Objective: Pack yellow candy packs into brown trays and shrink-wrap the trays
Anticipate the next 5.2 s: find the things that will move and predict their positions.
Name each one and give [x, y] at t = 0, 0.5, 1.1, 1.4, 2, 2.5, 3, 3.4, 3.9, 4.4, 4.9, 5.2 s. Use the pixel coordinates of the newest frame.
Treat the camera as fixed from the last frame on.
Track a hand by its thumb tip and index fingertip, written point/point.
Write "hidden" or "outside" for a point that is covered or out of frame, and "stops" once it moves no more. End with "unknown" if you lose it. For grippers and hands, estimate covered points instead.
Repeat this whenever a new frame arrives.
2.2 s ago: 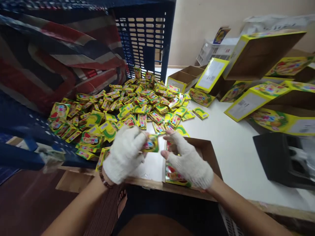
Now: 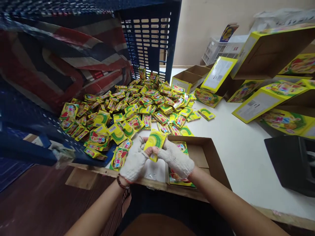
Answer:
yellow candy pack: [155, 144] [154, 135] [166, 132] [163, 142] [152, 134] [141, 153] [213, 176] [207, 169] [203, 178] [200, 182] [204, 182] [204, 182]
yellow candy pack: hidden [141, 147] [157, 161] [156, 157] [145, 145] [140, 159] hidden hidden hidden hidden hidden hidden
yellow candy pack: [119, 159] [119, 159] [119, 159] [119, 159] [119, 159] [119, 159] [119, 159] [119, 159] [119, 159] [141, 159] [165, 160] [188, 155]
left hand: [148, 143]/[147, 139] [141, 148]/[144, 143] [161, 164]/[158, 149] [156, 160]/[157, 158] [140, 140]/[148, 134] [130, 142]/[145, 135] [188, 195]/[190, 187] [170, 183]/[173, 183] [180, 187]/[182, 183] [138, 162]/[135, 157] [153, 166]/[156, 146] [131, 154]/[126, 151]
right hand: [154, 146]/[150, 138] [159, 140]/[154, 135] [170, 137]/[174, 136] [166, 150]/[170, 147] [148, 141]/[152, 130] [142, 154]/[140, 144] [214, 173]/[207, 168] [208, 173]/[202, 169] [202, 178]/[197, 179] [209, 186]/[199, 177] [174, 161]/[169, 150] [195, 152]/[192, 152]

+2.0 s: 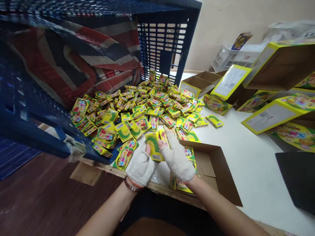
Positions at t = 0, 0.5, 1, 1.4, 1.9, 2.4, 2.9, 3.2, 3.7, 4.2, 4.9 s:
yellow candy pack: [163, 136] [151, 154] [223, 186] [215, 178] [211, 187] [207, 191] [212, 191] stops
yellow candy pack: [154, 146] [149, 160] hidden hidden hidden hidden hidden hidden hidden hidden hidden
yellow candy pack: [124, 157] [124, 157] [124, 157] [124, 157] [124, 157] [145, 160] [173, 164] [198, 161] [210, 170] stops
yellow candy pack: [130, 144] [130, 144] [130, 144] [130, 144] [130, 144] [130, 144] [130, 144] [136, 147] [155, 146] [196, 150] [218, 144]
left hand: [149, 140]/[157, 135] [141, 142]/[155, 136] [195, 202]/[197, 195] [176, 188]/[178, 188] [186, 193]/[188, 190] [145, 162]/[142, 157] [160, 168]/[167, 149] [137, 154]/[132, 150] [161, 155]/[151, 142] [191, 154]/[187, 143] [209, 149]/[202, 141]
right hand: [158, 142]/[161, 132] [151, 155]/[148, 144] [224, 182]/[215, 177] [216, 182]/[209, 177] [209, 187]/[203, 186] [215, 196]/[205, 185] [183, 166]/[177, 154] [205, 159]/[201, 158] [216, 178]/[213, 168] [204, 159]/[200, 157] [216, 146]/[213, 139]

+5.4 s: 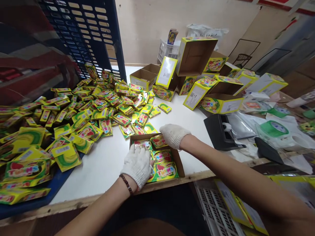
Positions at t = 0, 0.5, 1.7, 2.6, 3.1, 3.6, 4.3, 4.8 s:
yellow candy pack: hidden hidden hidden hidden [137, 118] [156, 126] [157, 143] [158, 144]
left hand: [152, 158]/[148, 152] [151, 161]/[144, 160] [145, 131]/[145, 135] [135, 134]/[144, 128] [137, 126]/[132, 118] unknown
right hand: [165, 139]/[163, 136] [163, 141]/[161, 140] [152, 124]/[148, 122] [170, 155]/[164, 150] [161, 154]/[158, 150] [164, 125]/[162, 119] [161, 143]/[159, 142] [162, 151]/[158, 149]

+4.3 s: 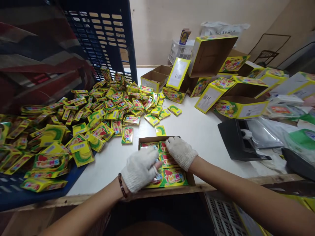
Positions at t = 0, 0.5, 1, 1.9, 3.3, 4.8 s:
yellow candy pack: [127, 135] [128, 133] [148, 142] [146, 161] stops
yellow candy pack: hidden hidden hidden [79, 152] [144, 149] [146, 147]
yellow candy pack: hidden hidden hidden hidden [72, 142] [156, 196]
left hand: [157, 158]/[152, 159] [132, 137]/[125, 133] [151, 153]/[145, 135] [87, 156]/[79, 149] [91, 148]/[88, 150] [151, 180]/[149, 180]
right hand: [171, 146]/[168, 145] [171, 155]/[167, 152] [157, 143]/[157, 137] [148, 158]/[145, 158] [149, 150]/[147, 148] [153, 156]/[148, 155]

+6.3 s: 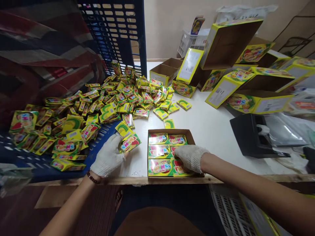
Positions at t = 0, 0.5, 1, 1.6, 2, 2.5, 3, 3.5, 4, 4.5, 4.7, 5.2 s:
yellow candy pack: [129, 142] [174, 131] [179, 150] [181, 150] [181, 150] [181, 150] [181, 150] [181, 150] [181, 150] hidden hidden hidden
yellow candy pack: [124, 129] [124, 129] [129, 126] [175, 132] [181, 137] [180, 137] [179, 136] [179, 136] [179, 136] hidden hidden hidden
yellow candy pack: [169, 124] [169, 124] [169, 124] [169, 124] [169, 124] [169, 124] [177, 124] [185, 125] [180, 115] [185, 128] [181, 131] [178, 138]
yellow candy pack: [160, 113] [160, 113] [160, 113] [160, 113] [160, 113] [160, 113] [164, 113] [166, 112] [170, 108] [171, 122] [166, 128] [168, 151]
left hand: [128, 149]/[127, 140] [149, 138]/[151, 127] [128, 133]/[129, 124] [172, 135]/[171, 132] [172, 136]/[173, 137] [186, 152]/[188, 143] [164, 113]/[167, 114] [161, 114]/[165, 111] [170, 104]/[172, 112] [178, 126]/[181, 121] [170, 127]/[173, 124] [181, 144]/[175, 153]
right hand: [187, 169]/[184, 164] [178, 131]/[173, 131] [182, 153]/[178, 145] [182, 127]/[178, 127] [186, 133]/[183, 133] [186, 121]/[182, 121] unknown

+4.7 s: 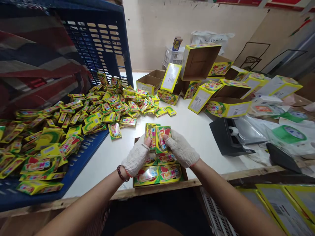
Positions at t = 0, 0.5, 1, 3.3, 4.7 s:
yellow candy pack: [163, 138] [161, 145] [147, 179] [143, 176] [143, 176]
yellow candy pack: [151, 136] [153, 158] hidden hidden hidden
yellow candy pack: [115, 131] [115, 131] [115, 131] [151, 130] [147, 142]
left hand: [152, 135]/[157, 132] [162, 151]/[159, 160] [128, 144]/[129, 141] [142, 133]/[143, 137] [131, 137]/[130, 140]
right hand: [163, 134]/[160, 135] [164, 157]/[158, 152] [142, 173]/[141, 167] [138, 136]/[140, 124] [150, 137]/[147, 136]

